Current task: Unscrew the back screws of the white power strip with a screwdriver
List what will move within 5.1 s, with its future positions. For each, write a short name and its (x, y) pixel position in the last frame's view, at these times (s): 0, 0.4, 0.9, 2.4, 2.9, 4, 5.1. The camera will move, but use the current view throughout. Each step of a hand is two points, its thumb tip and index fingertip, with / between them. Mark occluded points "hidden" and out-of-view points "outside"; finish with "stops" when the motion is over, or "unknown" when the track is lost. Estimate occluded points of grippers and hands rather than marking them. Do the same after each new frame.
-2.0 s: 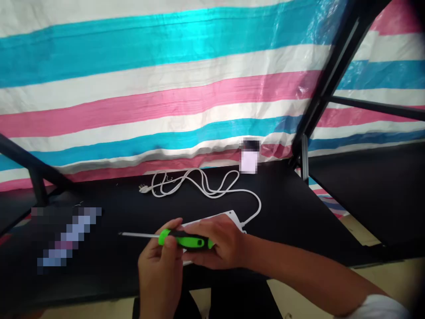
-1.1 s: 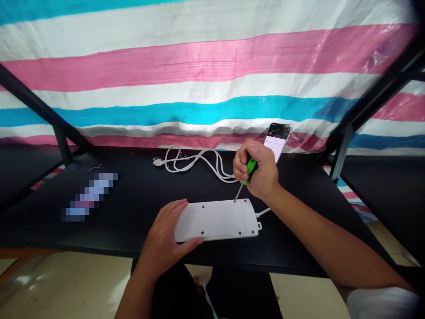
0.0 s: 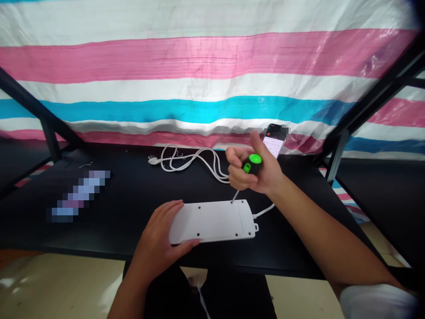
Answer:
green and black screwdriver: (247, 172) (258, 167) (266, 173) (272, 209) (274, 203) (273, 204) (280, 203)
right hand: (249, 126)/(241, 166) (263, 116)/(257, 158) (284, 132)/(269, 174) (326, 188)/(293, 233) (269, 171)/(282, 207) (303, 173)/(277, 211) (306, 178)/(277, 211)

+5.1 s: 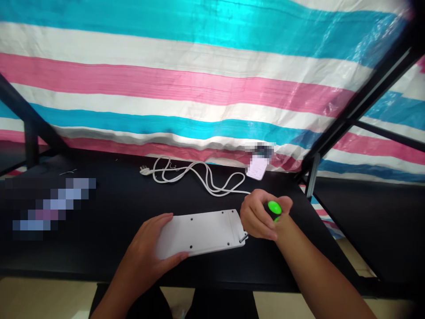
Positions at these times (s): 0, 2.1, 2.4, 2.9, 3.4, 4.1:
green and black screwdriver: (266, 215) (256, 218) (253, 217) (258, 224) (264, 220) (267, 217)
right hand: (285, 193)/(264, 221) (288, 170)/(278, 176) (269, 205)/(269, 189) (290, 198)/(255, 207) (313, 197)/(266, 209) (297, 185)/(272, 218)

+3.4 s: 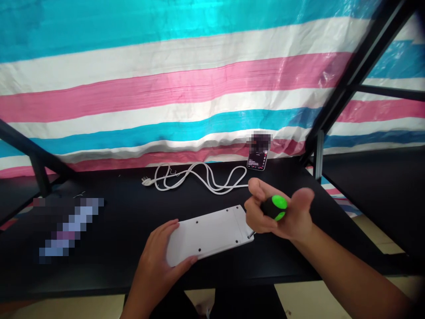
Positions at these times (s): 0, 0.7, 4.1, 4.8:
left hand: (191, 251)/(179, 225) (191, 250)/(179, 224) (200, 265)/(180, 228) (198, 260)/(179, 227)
right hand: (310, 185)/(264, 204) (292, 174)/(270, 213) unknown

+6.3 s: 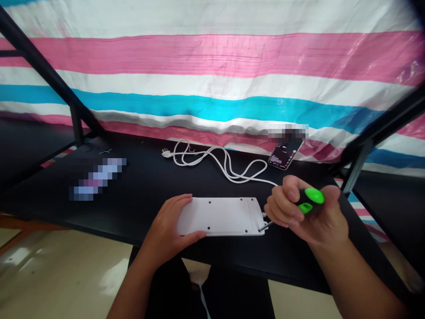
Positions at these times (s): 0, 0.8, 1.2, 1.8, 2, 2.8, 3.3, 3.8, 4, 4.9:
green and black screwdriver: (296, 206) (292, 202) (290, 202) (291, 204) (291, 205) (294, 204) (298, 203) (303, 207) (307, 220) (306, 203)
right hand: (337, 182)/(297, 202) (330, 190)/(294, 194) (321, 179)/(289, 193) (328, 190)/(291, 196) (329, 190)/(291, 197) (326, 178)/(293, 200) (337, 192)/(295, 200) (357, 216)/(302, 205) (337, 213)/(301, 229) (349, 191)/(305, 203)

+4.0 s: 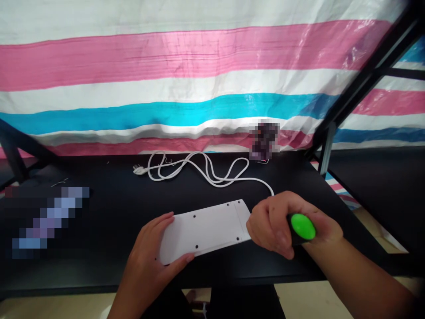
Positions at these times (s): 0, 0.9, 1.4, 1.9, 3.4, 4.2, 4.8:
green and black screwdriver: (290, 229) (285, 209) (281, 215) (279, 210) (279, 210) (282, 213) (287, 201)
right hand: (317, 215)/(285, 240) (324, 188)/(285, 208) (320, 205)/(270, 221) (306, 190)/(270, 222) (308, 189)/(271, 214) (309, 185)/(275, 219) (328, 165)/(288, 202)

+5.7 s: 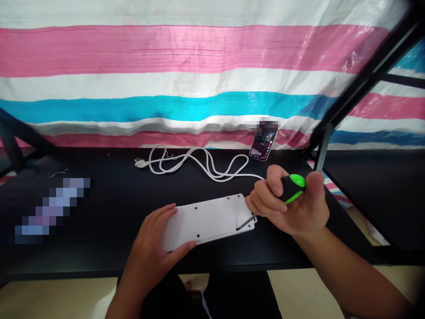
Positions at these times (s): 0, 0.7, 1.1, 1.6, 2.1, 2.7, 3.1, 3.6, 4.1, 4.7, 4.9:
green and black screwdriver: (281, 194) (256, 216) (252, 219) (269, 198) (260, 192) (257, 189) (266, 172) (255, 170) (247, 171) (248, 183) (247, 194)
left hand: (190, 238)/(178, 210) (190, 238)/(178, 210) (189, 240)/(177, 212) (189, 244)/(175, 212) (189, 245)/(175, 212) (190, 248)/(175, 212) (191, 246)/(176, 211) stops
right hand: (318, 166)/(280, 199) (277, 199)/(245, 215) (270, 220)/(264, 241) (288, 209)/(284, 222) (253, 197)/(256, 218) (288, 216)/(256, 202) (292, 153)/(272, 201) (298, 156)/(250, 190) (270, 162)/(239, 190) (266, 181)/(237, 192) (257, 191)/(239, 208)

